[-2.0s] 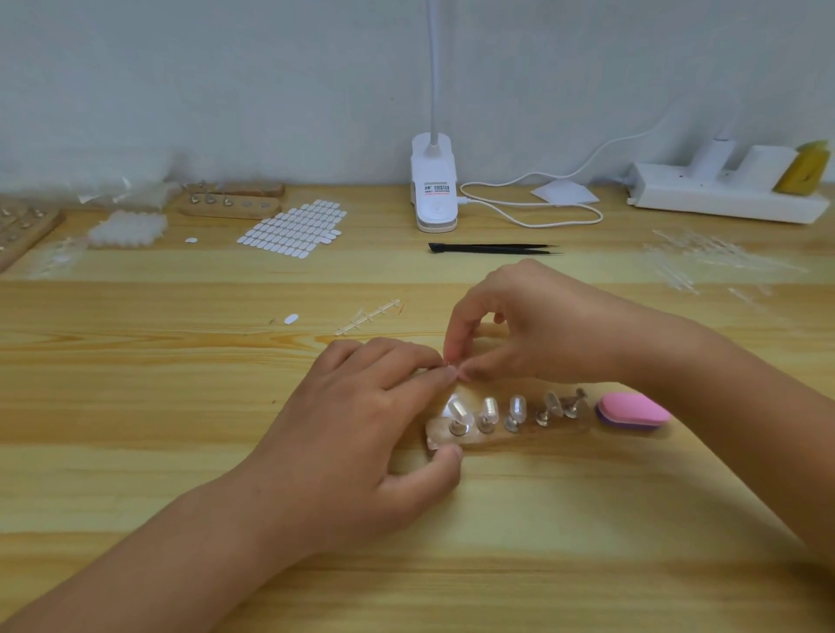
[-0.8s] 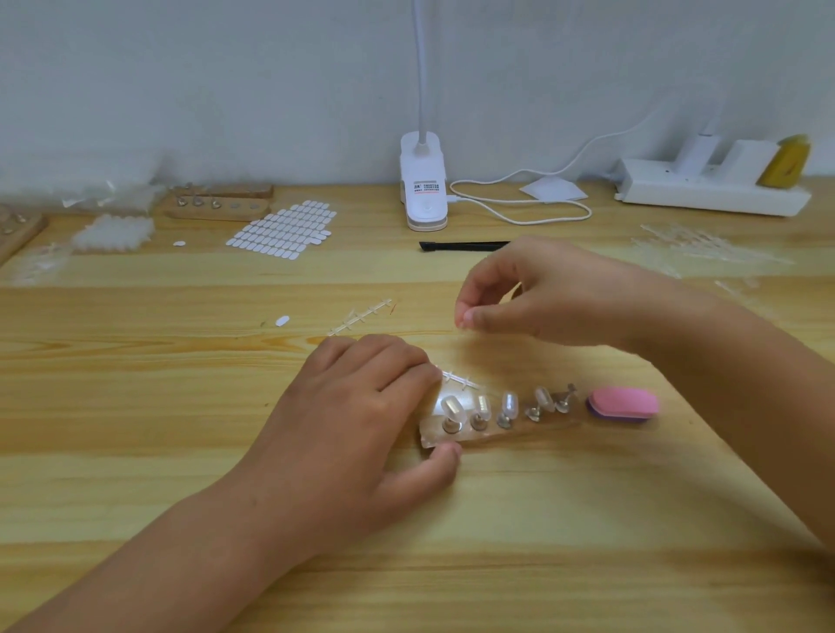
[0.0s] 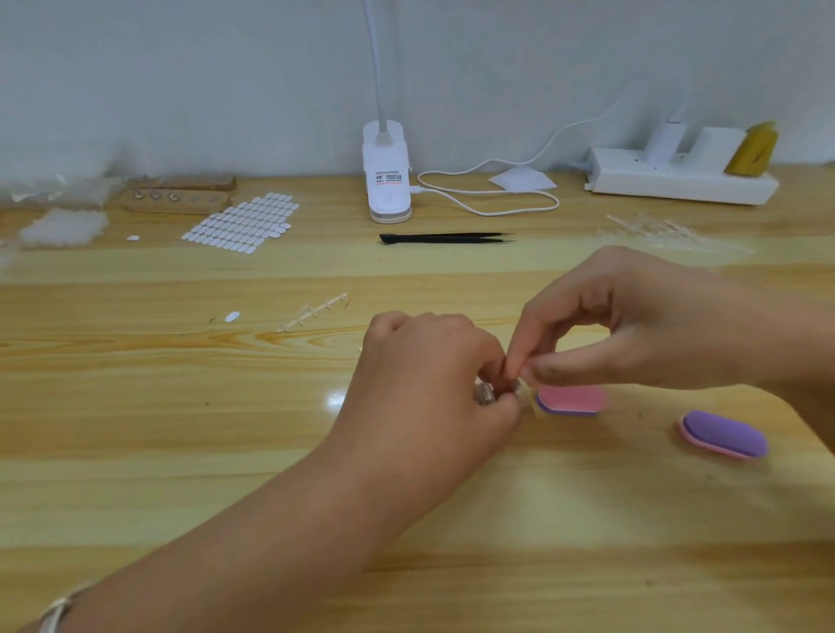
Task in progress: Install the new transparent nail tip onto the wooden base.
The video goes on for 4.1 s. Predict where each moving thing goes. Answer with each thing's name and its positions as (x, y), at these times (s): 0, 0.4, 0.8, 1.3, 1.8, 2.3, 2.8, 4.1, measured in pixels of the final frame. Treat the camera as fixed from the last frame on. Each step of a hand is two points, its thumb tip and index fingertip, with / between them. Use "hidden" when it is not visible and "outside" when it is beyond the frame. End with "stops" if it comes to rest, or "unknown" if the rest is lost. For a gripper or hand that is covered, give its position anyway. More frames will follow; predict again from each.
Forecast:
clear plastic nail tip strip: hidden hidden hidden hidden hidden hidden (399, 355) (328, 343)
clear plastic nail tip strip: (316, 312) (316, 312) (316, 312) (316, 312) (316, 312) (316, 312) (316, 312) (322, 343)
left hand: (528, 384)/(505, 400) (528, 378)/(506, 397) (529, 379)/(513, 398) (534, 380)/(518, 390) (523, 384)/(502, 406) (511, 379)/(509, 398) (312, 371)/(337, 354) (350, 358)/(326, 330)
right hand: (522, 372)/(504, 382) (516, 385)/(499, 392) (512, 383)/(506, 382) (524, 405)/(503, 404) (510, 379)/(507, 391) (516, 383)/(483, 395) (626, 402)/(612, 375) (338, 356)/(318, 312)

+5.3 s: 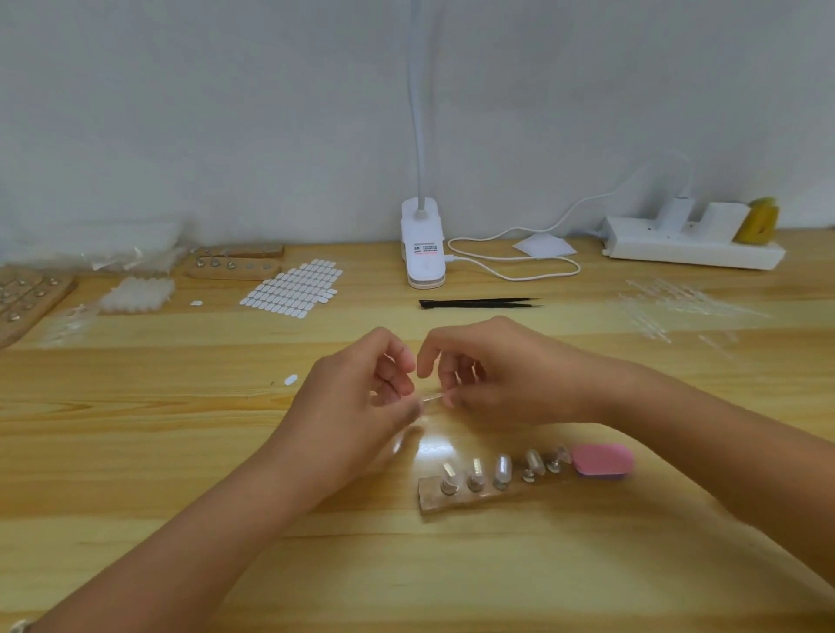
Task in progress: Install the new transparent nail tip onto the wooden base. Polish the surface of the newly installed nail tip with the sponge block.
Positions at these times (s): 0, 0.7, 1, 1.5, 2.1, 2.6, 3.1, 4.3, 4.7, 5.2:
pink and purple sponge block: (601, 461) (601, 461) (611, 452) (571, 526) (602, 533) (635, 600) (634, 590) (605, 558) (589, 581) (622, 593)
metal nail stand: (449, 486) (451, 484) (452, 484) (512, 536) (496, 559) (490, 584) (499, 582) (495, 580) (499, 583) (505, 587)
transparent nail tip: (449, 470) (450, 470) (451, 472) (508, 524) (532, 572) (548, 607) (522, 600) (498, 573) (502, 578) (507, 585)
left hand: (420, 402)/(416, 377) (452, 509)/(458, 491) (450, 489)/(455, 482) (518, 551)/(524, 515) (511, 583)/(544, 568) (489, 605)/(498, 609) (496, 600)/(504, 607) (509, 599)/(505, 603) (508, 597)/(508, 600) (518, 630)/(512, 586)
right hand: (452, 398)/(430, 386) (718, 511)/(668, 466) (609, 464)/(588, 441) (564, 553)/(564, 509) (615, 559)/(584, 524) (591, 630)/(590, 593) (530, 604)/(530, 610) (497, 568)/(512, 584) (488, 572)/(511, 611) (510, 605)/(507, 582)

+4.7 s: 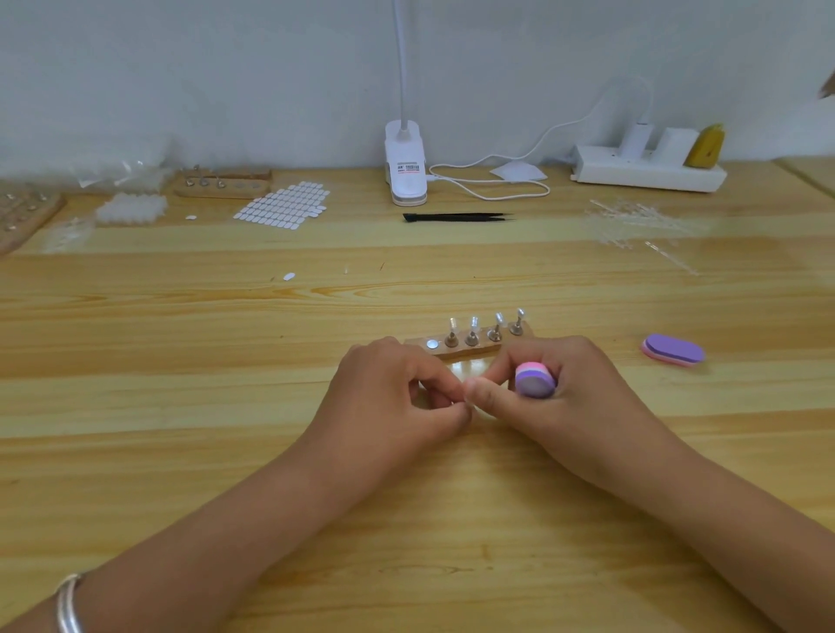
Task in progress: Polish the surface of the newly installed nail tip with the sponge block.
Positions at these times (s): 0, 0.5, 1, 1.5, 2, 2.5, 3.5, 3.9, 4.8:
pink and purple sponge block: (535, 380) (558, 385) (536, 382) (537, 381) (582, 356) (559, 336) (491, 344) (516, 323) (506, 341)
metal nail stand: (469, 398) (473, 395) (479, 389) (485, 381) (493, 374) (475, 364) (469, 358) (464, 339) (463, 330)
transparent nail tip: (471, 390) (474, 390) (478, 378) (483, 366) (488, 352) (477, 344) (477, 332) (477, 327) (483, 324)
left hand: (475, 409)/(475, 407) (481, 411)/(478, 387) (475, 403)/(465, 409) (477, 402)/(467, 404) (491, 407)/(488, 357) (489, 391)/(482, 337) (481, 388)/(483, 338) (473, 373)/(488, 332) (469, 344)/(490, 325)
right hand: (460, 384)/(477, 407) (476, 406)/(474, 390) (466, 403)/(483, 414) (467, 403)/(486, 409) (499, 356)/(496, 360) (562, 353)/(533, 326) (508, 342)/(503, 317) (521, 336)/(529, 304) (522, 333)/(524, 304)

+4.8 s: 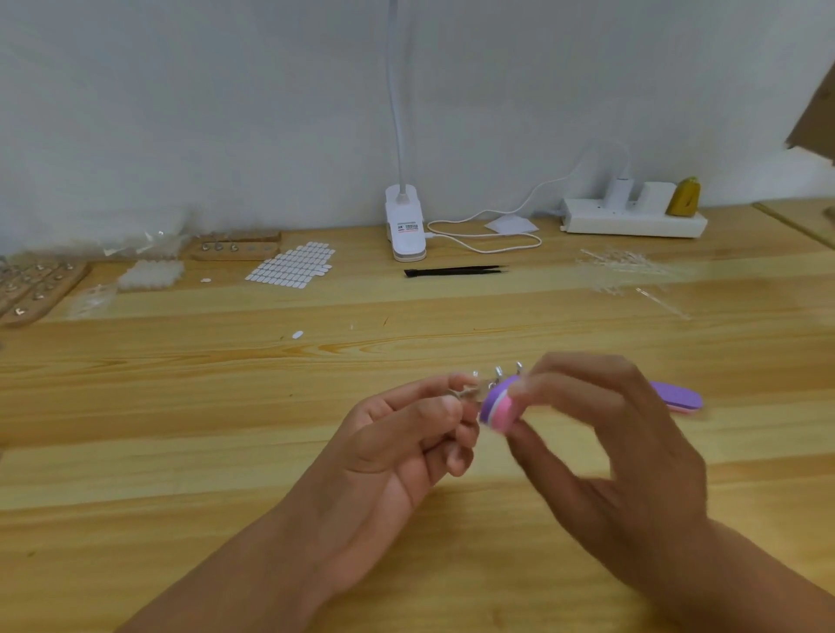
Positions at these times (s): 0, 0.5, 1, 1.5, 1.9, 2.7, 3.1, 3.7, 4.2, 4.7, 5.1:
pink and purple sponge block: (502, 405) (506, 384) (492, 407) (512, 407) (520, 387) (498, 401) (526, 375) (532, 362) (567, 422) (581, 443) (597, 419)
metal nail stand: (462, 394) (477, 417) (479, 430) (462, 393) (466, 397) (463, 405) (468, 400) (464, 396) (470, 406) (500, 436) (497, 440)
transparent nail tip: (480, 388) (478, 387) (476, 385) (474, 382) (489, 393) (485, 390) (484, 388) (486, 389) (488, 399) (499, 410) (497, 412)
left hand: (468, 409)/(487, 386) (484, 439)/(490, 388) (491, 441)/(495, 396) (481, 424)/(489, 385) (475, 417)/(497, 389) (471, 422)/(492, 383) (479, 420)/(494, 387) (477, 415)/(497, 389) (465, 424)/(499, 388) (515, 463)/(504, 372) (502, 456)/(511, 400)
right hand: (518, 396)/(517, 370) (527, 391)/(512, 357) (514, 405)/(497, 379) (526, 402)/(527, 370) (530, 391)/(527, 367) (519, 398)/(504, 376) (537, 387)/(534, 364) (538, 377)/(538, 350) (545, 445)/(511, 402) (511, 401)/(509, 395) (576, 446)/(553, 401)

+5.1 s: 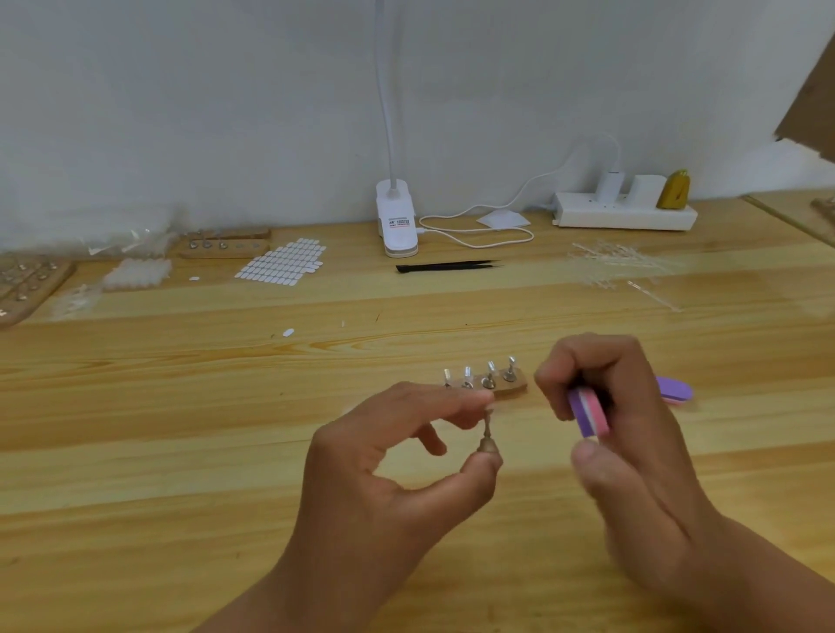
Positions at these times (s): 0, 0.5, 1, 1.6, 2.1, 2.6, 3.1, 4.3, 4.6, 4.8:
pink and purple sponge block: (588, 412) (496, 390) (504, 394) (493, 406) (492, 400) (498, 392) (499, 400) (524, 391) (511, 375) (481, 401)
metal nail stand: (488, 435) (480, 424) (479, 424) (479, 426) (474, 419) (476, 408) (469, 387) (452, 383) (463, 403) (475, 425)
transparent nail tip: (488, 407) (476, 394) (477, 395) hidden hidden hidden (481, 372) (464, 375) (466, 381) hidden
left hand: (494, 451)/(502, 394) (492, 438)/(493, 387) (491, 437)/(493, 377) (489, 437)/(498, 387) (481, 423)/(494, 375) (488, 418)/(497, 377) (472, 405)/(492, 366) (457, 396)/(477, 382) (477, 420)/(482, 389) (493, 439)/(497, 398)
right hand: (568, 440)/(544, 395) (500, 398)/(504, 356) (507, 409)/(514, 365) (502, 412)/(499, 383) (502, 407)/(497, 383) (503, 400)/(506, 367) (503, 404)/(519, 374) (513, 412)/(547, 389) (514, 392)/(512, 356) (499, 402)/(487, 368)

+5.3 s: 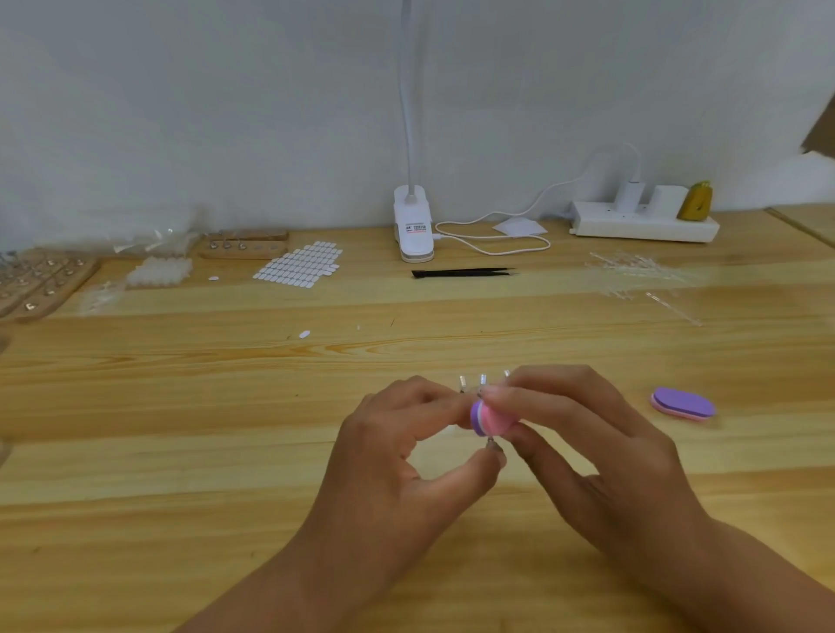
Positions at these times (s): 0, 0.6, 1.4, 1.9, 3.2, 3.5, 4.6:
pink and purple sponge block: (492, 418) (505, 418) (518, 422) (540, 376) (536, 380) (518, 394) (520, 400)
wooden base with nail stands: (484, 404) (484, 404) (484, 404) (484, 404) (484, 404) (484, 404) (453, 426)
metal nail stand: (492, 442) (495, 438) (492, 413) (475, 394) (453, 397) (434, 386) (404, 419)
transparent nail tip: hidden hidden (505, 393) (490, 380) (455, 382) (440, 373) (407, 408)
left hand: (512, 455)/(515, 419) (507, 448)/(520, 406) (503, 423)/(522, 395) (485, 412)/(493, 377) (461, 401)/(467, 393) (441, 380)/(451, 380) (439, 427)/(438, 398)
right hand: (510, 414)/(492, 385) (522, 413)/(512, 381) (523, 414)/(530, 382) (539, 394)/(542, 363) (544, 386)/(544, 358) (529, 397)/(520, 371) (527, 412)/(514, 388)

